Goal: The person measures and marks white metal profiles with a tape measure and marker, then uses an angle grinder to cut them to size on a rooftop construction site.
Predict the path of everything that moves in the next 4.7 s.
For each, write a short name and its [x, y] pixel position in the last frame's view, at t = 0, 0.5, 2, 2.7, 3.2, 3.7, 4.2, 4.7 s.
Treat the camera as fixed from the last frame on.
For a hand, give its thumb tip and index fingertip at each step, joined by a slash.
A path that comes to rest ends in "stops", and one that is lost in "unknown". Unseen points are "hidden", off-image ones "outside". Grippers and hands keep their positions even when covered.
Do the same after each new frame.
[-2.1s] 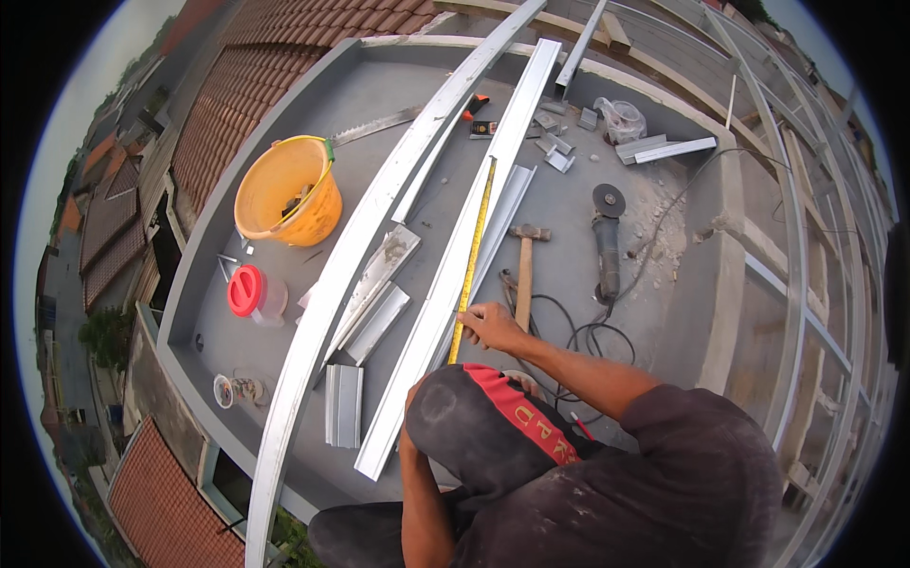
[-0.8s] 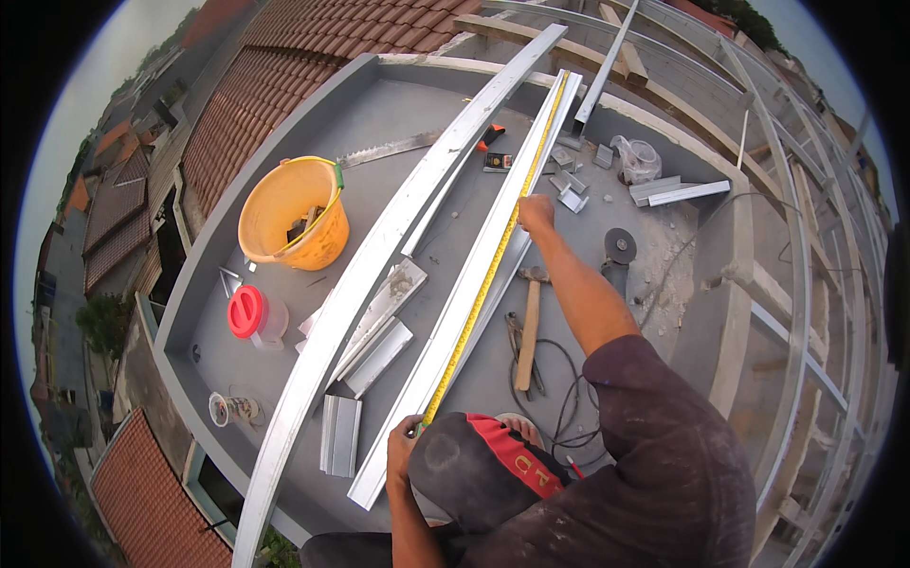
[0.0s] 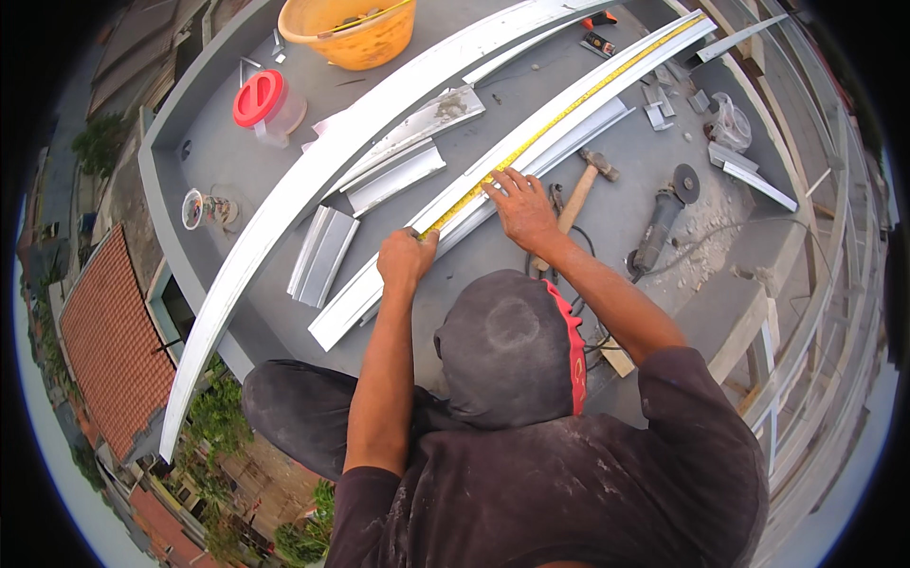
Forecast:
yellow tape measure: [422, 237] [461, 253] [440, 302] stops
angle grinder: [664, 216] [664, 216] [671, 210] [494, 185] [533, 198] [547, 204] [527, 180] [527, 201]
long white metal profile: [500, 165] [500, 165] [500, 165] [500, 165] [500, 165] [500, 165] [473, 192] [469, 193]
left hand: [436, 234]/[415, 240] [482, 256]/[471, 241] [495, 276]/[473, 244] [528, 268]/[528, 262] [546, 291]/[551, 278] [544, 299]/[548, 284] [485, 238]/[453, 205] [437, 252]/[409, 219]
right hand: [502, 202]/[490, 184] [556, 158]/[540, 161] [655, 217]/[668, 230] [545, 163]/[505, 174] [574, 192]/[534, 202] [579, 193]/[539, 201] [538, 207]/[549, 185] [542, 227]/[557, 194]

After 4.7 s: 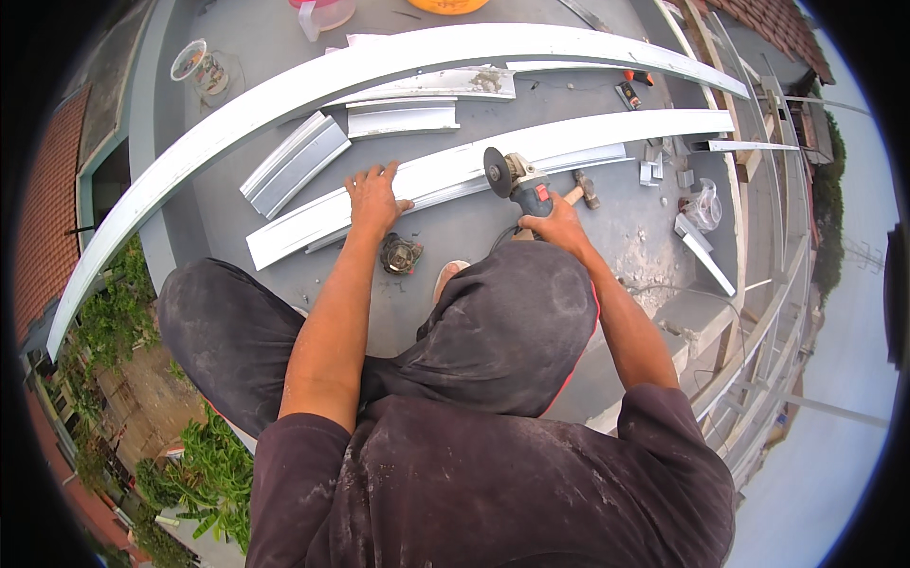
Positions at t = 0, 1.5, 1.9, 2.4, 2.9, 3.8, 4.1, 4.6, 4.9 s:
angle grinder: [529, 190] [526, 184] [524, 181] [524, 178] [523, 176] [521, 171] stops
right hand: [524, 220]/[544, 198] [524, 215]/[540, 199] [524, 215]/[538, 198] [524, 210]/[534, 197] [523, 208]/[535, 195] [521, 203]/[531, 190] stops

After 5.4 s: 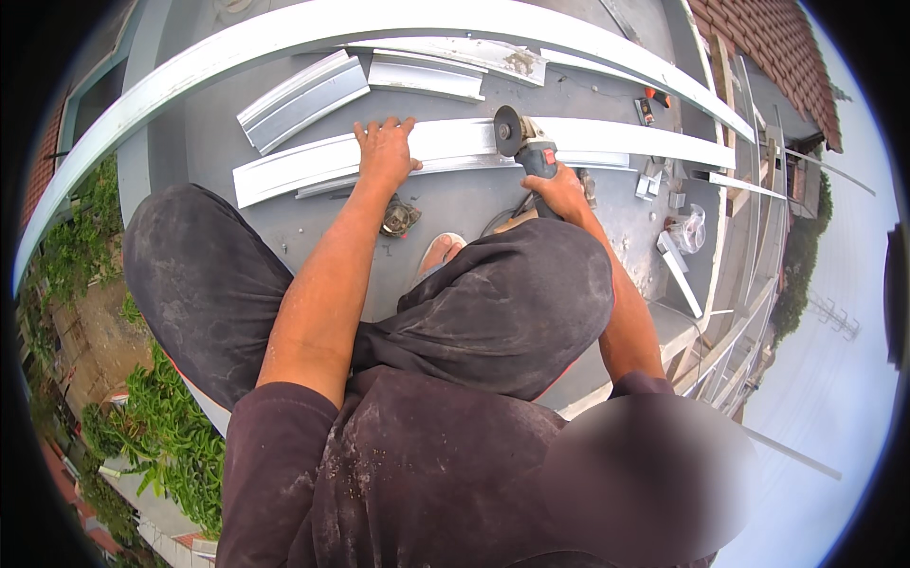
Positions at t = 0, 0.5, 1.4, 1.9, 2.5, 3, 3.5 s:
angle grinder: [533, 153] [557, 157] [620, 263] [579, 261] stops
long white metal profile: [475, 138] [605, 133] [605, 133] [617, 131] [625, 131] [623, 137] [546, 136]
short white metal profile piece: hidden [345, 154] [363, 121] [374, 119] stops
left hand: [414, 165]/[412, 121] [410, 164]/[408, 120] [433, 116]/[427, 72] [529, 162]/[541, 124] [510, 152]/[517, 110] [512, 171]/[493, 153] [428, 201]/[410, 183]
right hand: [525, 182]/[544, 173] [550, 170]/[548, 178] [626, 264]/[606, 243] [579, 252]/[569, 257] [577, 255]/[573, 263] [571, 254]/[569, 268] [566, 253]/[568, 273]

